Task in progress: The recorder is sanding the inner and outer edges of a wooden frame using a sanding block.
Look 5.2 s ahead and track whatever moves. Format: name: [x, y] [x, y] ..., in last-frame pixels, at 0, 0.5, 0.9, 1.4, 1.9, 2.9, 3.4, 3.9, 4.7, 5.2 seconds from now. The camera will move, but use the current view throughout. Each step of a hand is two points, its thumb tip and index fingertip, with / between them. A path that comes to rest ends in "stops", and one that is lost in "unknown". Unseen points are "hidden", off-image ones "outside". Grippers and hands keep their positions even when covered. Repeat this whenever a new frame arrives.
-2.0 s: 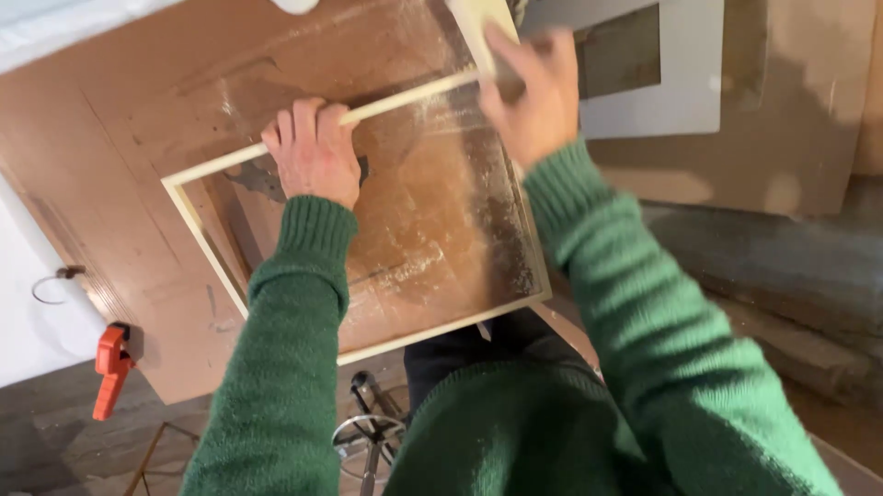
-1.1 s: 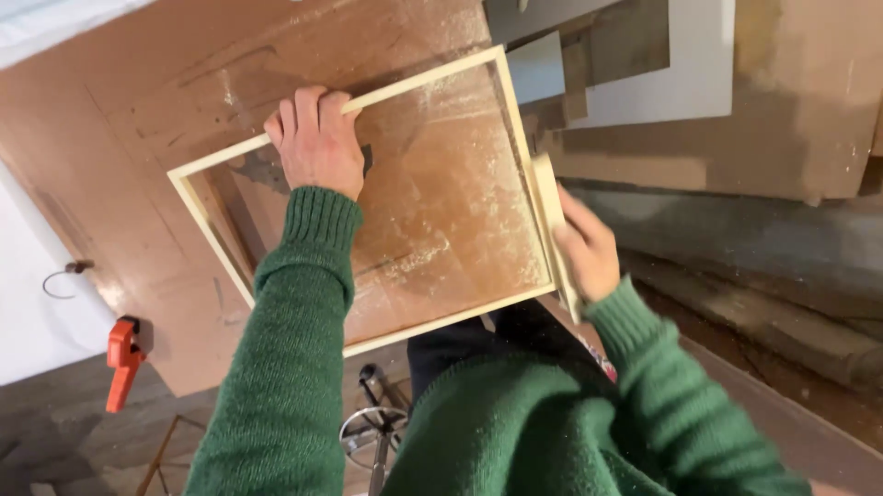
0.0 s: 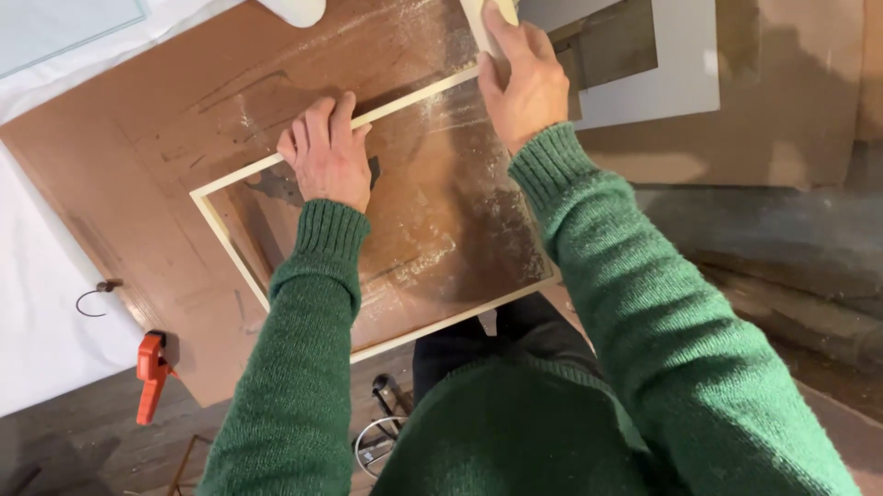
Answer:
rectangular light wooden frame: [384, 220] [391, 218] [397, 219] [409, 219] [409, 215] [406, 217] [411, 222] [410, 220] [411, 212] [410, 211]
pale sanding block: [493, 28] [505, 38] [581, 224] [591, 263] [595, 253] [591, 232] [585, 214] [578, 207] [534, 48] [536, 40]
left hand: [367, 132]/[349, 103] [537, 297]/[517, 201] [546, 293]/[525, 197] [552, 294]/[527, 197] [552, 296]/[529, 197] [553, 295]/[530, 196] [553, 296]/[532, 197] [555, 294]/[532, 197] stops
right hand: [484, 60]/[489, 10] [504, 69]/[509, 20] [571, 228]/[578, 195] [585, 233]/[573, 201] [590, 224]/[573, 188] [590, 204]/[575, 162] [587, 197]/[575, 156] [571, 200]/[579, 157] [554, 89]/[543, 51] [554, 74]/[545, 32]

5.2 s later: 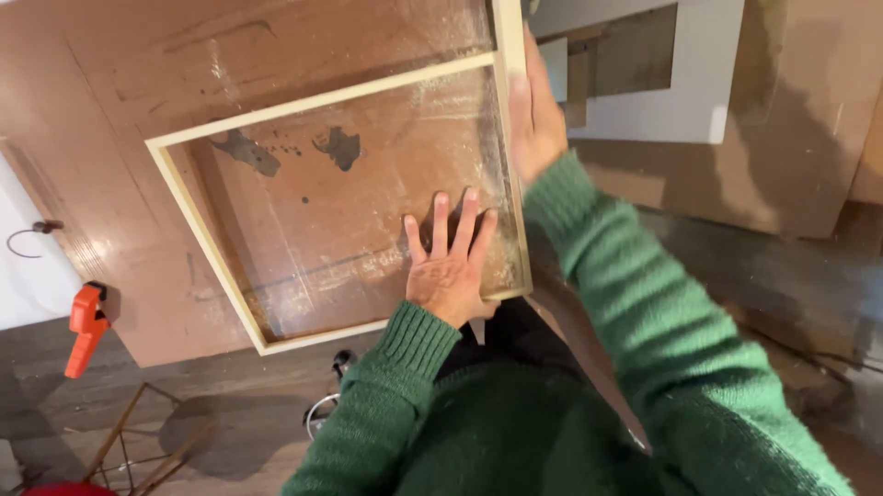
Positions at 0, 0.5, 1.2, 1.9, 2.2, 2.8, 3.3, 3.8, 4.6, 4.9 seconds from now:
rectangular light wooden frame: [357, 211] [356, 215] [363, 218] [366, 211] [365, 209] [357, 209] [344, 216] [340, 217] [253, 221] [66, 261]
pale sanding block: [510, 55] [506, 58] [538, 238] [535, 165] [539, 193] [534, 253] [515, 220] [625, 357] [457, 315] [414, 295]
left hand: [498, 308]/[489, 210] [498, 304]/[488, 207] [504, 312]/[495, 212] [503, 312]/[496, 214] [500, 313]/[495, 212] [498, 311]/[491, 208] [490, 315]/[482, 215] [387, 306]/[386, 300] [85, 242]/[97, 235] outside
right hand: [522, 97]/[523, 47] [515, 95]/[518, 46] [541, 226]/[546, 179] [509, 178]/[524, 126] [510, 211]/[531, 156] [536, 238]/[546, 186] [517, 245]/[523, 203] [601, 359]/[617, 338] [430, 310]/[450, 283] [390, 312]/[410, 287]

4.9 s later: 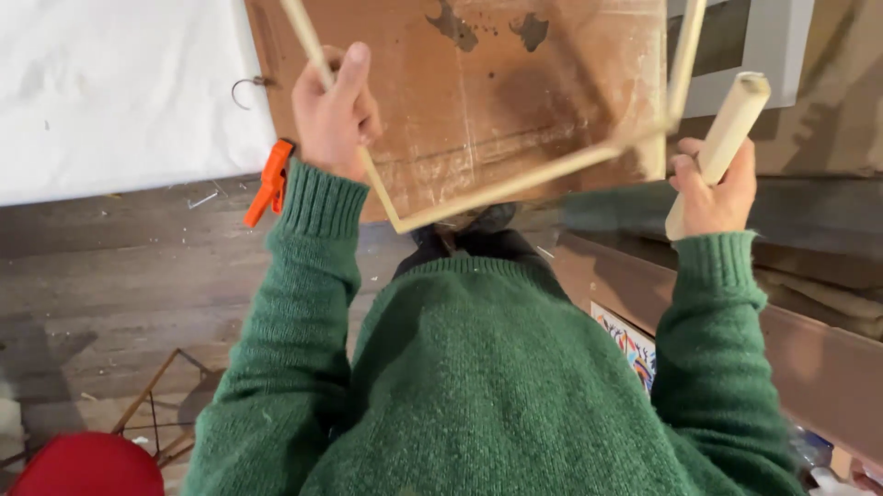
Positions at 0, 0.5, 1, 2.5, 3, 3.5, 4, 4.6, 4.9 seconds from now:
rectangular light wooden frame: [497, 62] [490, 54] [456, 97] [433, 111] [429, 85] [447, 47] [462, 29] [478, 26] [480, 24]
pale sanding block: [719, 152] [576, 190] [414, 196] [385, 202] [582, 165] [625, 135] [647, 111] [637, 116] [642, 109]
left hand: [360, 66]/[353, 93] [347, 89]/[364, 94] [322, 23]/[338, 45] [333, 26]/[327, 40] [330, 4]/[339, 31] outside/[346, 22] outside/[353, 16] outside/[361, 16] outside/[363, 13]
right hand: [681, 176]/[707, 149] [572, 238]/[607, 179] [429, 240]/[444, 194] [374, 254]/[394, 215] [548, 186]/[573, 160] [583, 174]/[605, 139] [607, 167]/[625, 123] [641, 168]/[651, 124] [619, 173]/[634, 128]

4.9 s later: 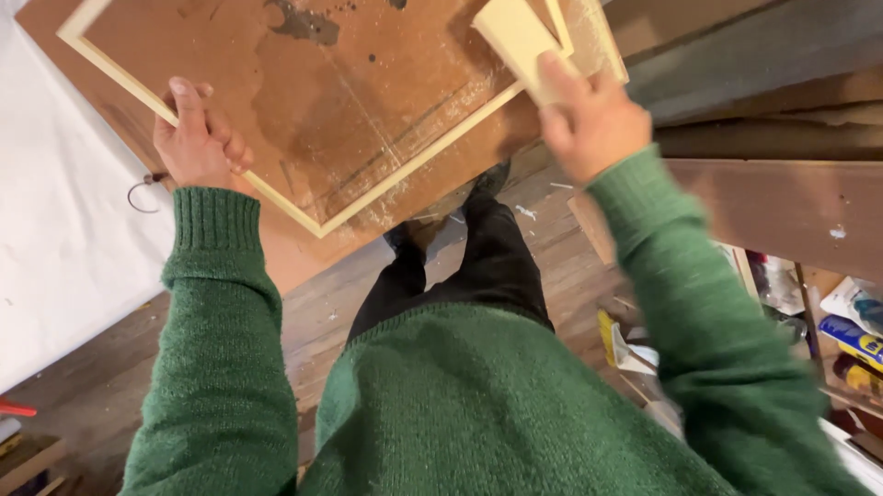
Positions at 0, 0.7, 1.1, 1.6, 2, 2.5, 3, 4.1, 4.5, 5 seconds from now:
rectangular light wooden frame: [315, 55] [332, 151] [346, 197] [348, 235] [335, 242] [315, 236] [340, 239] [276, 158] [277, 138] [318, 179]
pale sanding block: [528, 52] [368, 205] [355, 237] [347, 238] [328, 240] [343, 216] [366, 177] [466, 141] [309, 270] [483, 130]
left hand: [171, 86]/[204, 104] [213, 227]/[216, 211] [258, 262]/[251, 234] [284, 275]/[283, 246] [276, 273]/[280, 247] [267, 273]/[269, 245] [273, 274]/[275, 248] [148, 132]/[179, 140] [134, 120]/[173, 126] [233, 252]/[238, 231]
right hand: [538, 129]/[529, 77] [406, 245]/[394, 202] [384, 263]/[374, 222] [380, 269]/[375, 230] [360, 276]/[356, 239] [383, 255]/[381, 230] [390, 240]/[391, 211] [449, 170]/[465, 146] [316, 318]/[312, 279] [473, 173]/[487, 160]

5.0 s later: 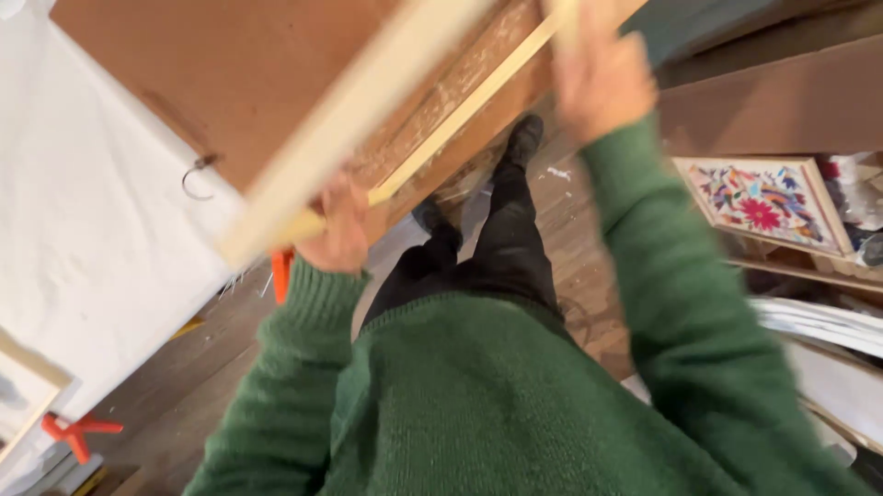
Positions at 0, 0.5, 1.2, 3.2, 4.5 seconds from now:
rectangular light wooden frame: [414, 90] [504, 114] [373, 6] hidden [402, 39]
pale sanding block: [568, 21] outside [550, 27] [561, 18] [520, 28]
left hand: [336, 184]/[335, 163] [362, 190]/[358, 182] [256, 100]/[273, 99] unknown
right hand: [560, 75]/[574, 57] [565, 66]/[577, 8] [586, 84]/[577, 36] [582, 88]/[592, 15] [515, 87]/[515, 39]

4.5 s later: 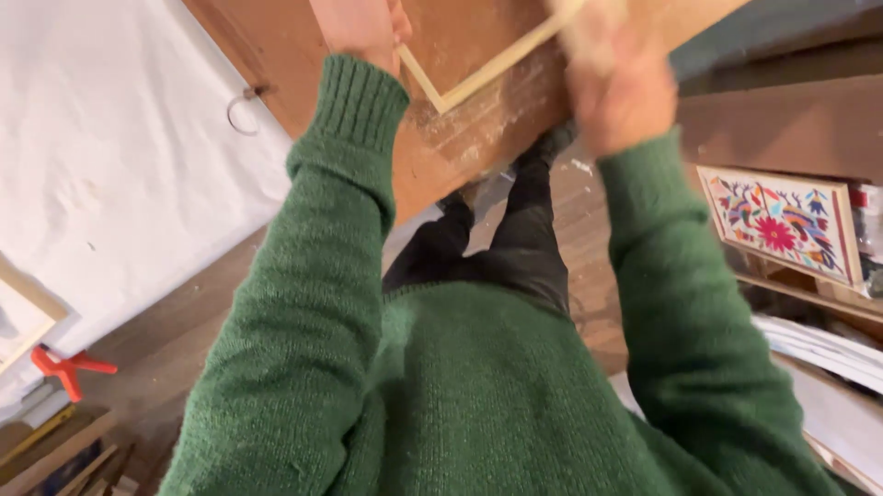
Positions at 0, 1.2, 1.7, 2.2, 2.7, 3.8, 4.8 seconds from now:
rectangular light wooden frame: [455, 21] outside outside outside outside outside [436, 30]
pale sanding block: [582, 25] [634, 8] outside outside outside [542, 30] outside
left hand: outside outside outside outside outside [427, 48]/[433, 99] [436, 63]/[441, 84]
right hand: [565, 85]/[575, 36] [599, 53]/[624, 2] [631, 41]/outside [631, 43]/outside [612, 61]/outside [560, 108]/[560, 86] [577, 81]/[590, 31]

